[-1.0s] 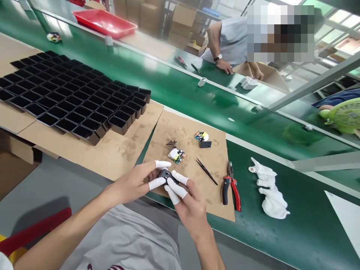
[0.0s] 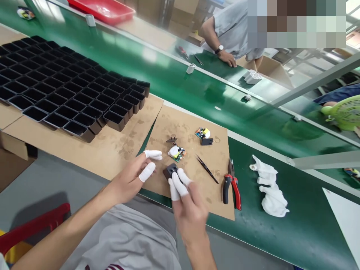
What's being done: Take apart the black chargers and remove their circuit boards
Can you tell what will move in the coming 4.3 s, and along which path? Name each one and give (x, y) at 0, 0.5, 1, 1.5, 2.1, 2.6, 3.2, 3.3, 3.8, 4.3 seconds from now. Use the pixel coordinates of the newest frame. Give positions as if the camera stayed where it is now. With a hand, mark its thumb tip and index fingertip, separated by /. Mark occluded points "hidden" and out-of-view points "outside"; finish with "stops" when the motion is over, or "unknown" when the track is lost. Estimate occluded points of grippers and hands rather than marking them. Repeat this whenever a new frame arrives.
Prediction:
black charger: (170, 172) (170, 166) (169, 164) (169, 161) (167, 154) (199, 175) (187, 164) (190, 159) (227, 99) (194, 88)
left hand: (154, 163)/(161, 157) (160, 180)/(170, 170) (160, 175)/(164, 162) (160, 176)/(164, 163) (160, 175)/(163, 163) (159, 176)/(163, 163) (160, 178)/(164, 167) (160, 178)/(165, 167) unknown
right hand: (177, 191)/(176, 178) (176, 187)/(176, 174) (175, 182)/(172, 170) (172, 182)/(171, 170) (180, 179)/(182, 165) (210, 177)/(207, 171) (185, 190)/(181, 177) (187, 189)/(185, 177) (221, 100)/(225, 97) (208, 131)/(212, 123)

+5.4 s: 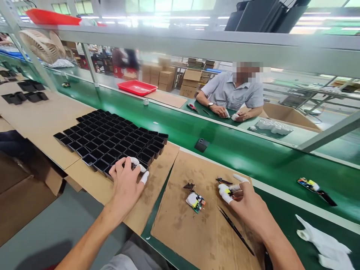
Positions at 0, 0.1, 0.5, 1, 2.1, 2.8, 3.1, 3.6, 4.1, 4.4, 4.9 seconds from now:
black charger casing: (137, 167) (155, 177) (185, 210) (188, 218) (189, 220) (188, 221) (189, 220) (189, 218) (199, 215) (191, 213) (209, 245)
circuit board with black plug cap: (226, 191) (230, 187) (217, 197) (232, 203) (204, 220) (203, 221) (200, 222) (196, 218) (202, 215) (194, 212) hidden
left hand: (143, 174)/(144, 175) (156, 186)/(158, 187) (185, 222)/(184, 200) (192, 233)/(185, 207) (197, 220)/(194, 212) (191, 214)/(183, 234) (194, 215)/(184, 234) (196, 216)/(186, 231) (210, 226)/(187, 229) (206, 222)/(181, 219) outside/(189, 225)
right hand: (221, 189)/(229, 177) (222, 187)/(230, 176) (210, 201)/(220, 193) (241, 205)/(221, 190) (199, 250)/(212, 209) (199, 248)/(213, 211) (193, 248)/(208, 211) (188, 236)/(196, 208) (194, 223)/(199, 199) (190, 230)/(198, 204) (222, 247)/(204, 227)

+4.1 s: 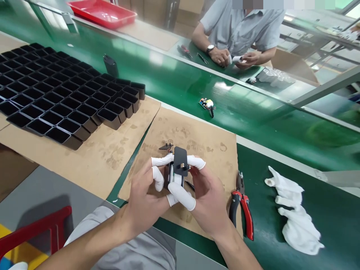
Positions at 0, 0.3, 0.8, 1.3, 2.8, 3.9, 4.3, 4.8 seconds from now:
black charger casing: (173, 176) (163, 175) (181, 204) (170, 217) (146, 206) (142, 200) (145, 211) (138, 194)
circuit board with black plug cap: (176, 177) (166, 174) hidden hidden hidden hidden hidden hidden
black tweezers: (190, 186) (190, 186) (190, 186) (190, 186) (184, 263) (171, 236) (205, 190) (203, 194)
left hand: (185, 186)/(157, 192) (180, 183)/(150, 182) (172, 237)/(155, 191) (174, 247)/(164, 199) (152, 219)/(138, 193) (146, 211)/(137, 186) (149, 228)/(143, 191) (143, 202)/(136, 177)
right hand: (165, 185)/(175, 159) (159, 193)/(172, 165) (194, 206)/(179, 187) (181, 219)/(170, 204) (175, 247)/(167, 250) (169, 234)/(157, 214) (201, 190)/(199, 177) (160, 213)/(156, 197)

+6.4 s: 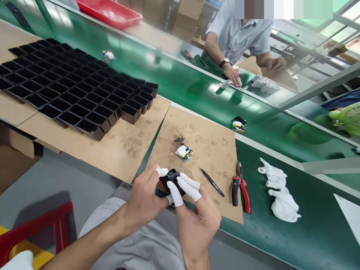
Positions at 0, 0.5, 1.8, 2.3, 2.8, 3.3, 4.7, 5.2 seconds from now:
black charger casing: (170, 181) (180, 181) (181, 181) (184, 180) (196, 182) (202, 187) (178, 178) (176, 181)
left hand: (168, 186)/(168, 180) (170, 188)/(173, 181) (173, 190)/(174, 184) (172, 191)/(176, 184) (172, 183)/(164, 165) (191, 203)/(190, 175) (166, 189)/(178, 176) (166, 187)/(176, 188)
right hand: (176, 184)/(176, 178) (179, 183)/(176, 178) (185, 196)/(178, 181) (187, 196)/(181, 184) (208, 184)/(204, 174) (218, 188)/(211, 177) (184, 192)/(178, 179) (184, 193)/(181, 179)

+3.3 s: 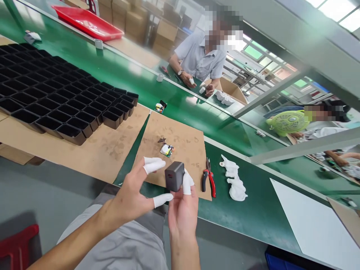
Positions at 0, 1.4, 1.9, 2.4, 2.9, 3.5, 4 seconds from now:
black charger casing: (174, 176) (156, 172) (155, 174) (156, 173) (160, 173) (167, 177) (170, 162)
left hand: (165, 188)/(163, 164) (146, 183)/(156, 170) (146, 182)/(154, 181) (146, 182)/(155, 180) (150, 181)/(159, 172) (154, 182)/(151, 160) (142, 168)/(143, 162)
right hand: (185, 174)/(182, 168) (160, 183)/(155, 171) (161, 184)/(157, 169) (161, 187)/(157, 173) (161, 186)/(163, 173) (176, 168)/(172, 165) (175, 159)/(171, 157)

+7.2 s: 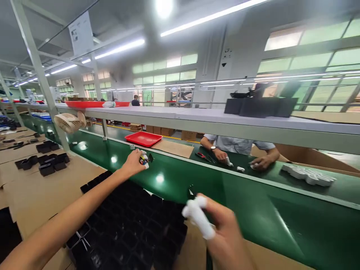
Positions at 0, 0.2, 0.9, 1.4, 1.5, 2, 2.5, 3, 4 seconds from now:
circuit board with black plug cap: (144, 158) (165, 179) outside outside outside outside outside outside hidden
left hand: (149, 160)/(147, 154) (162, 185)/(164, 172) outside outside outside outside outside outside outside

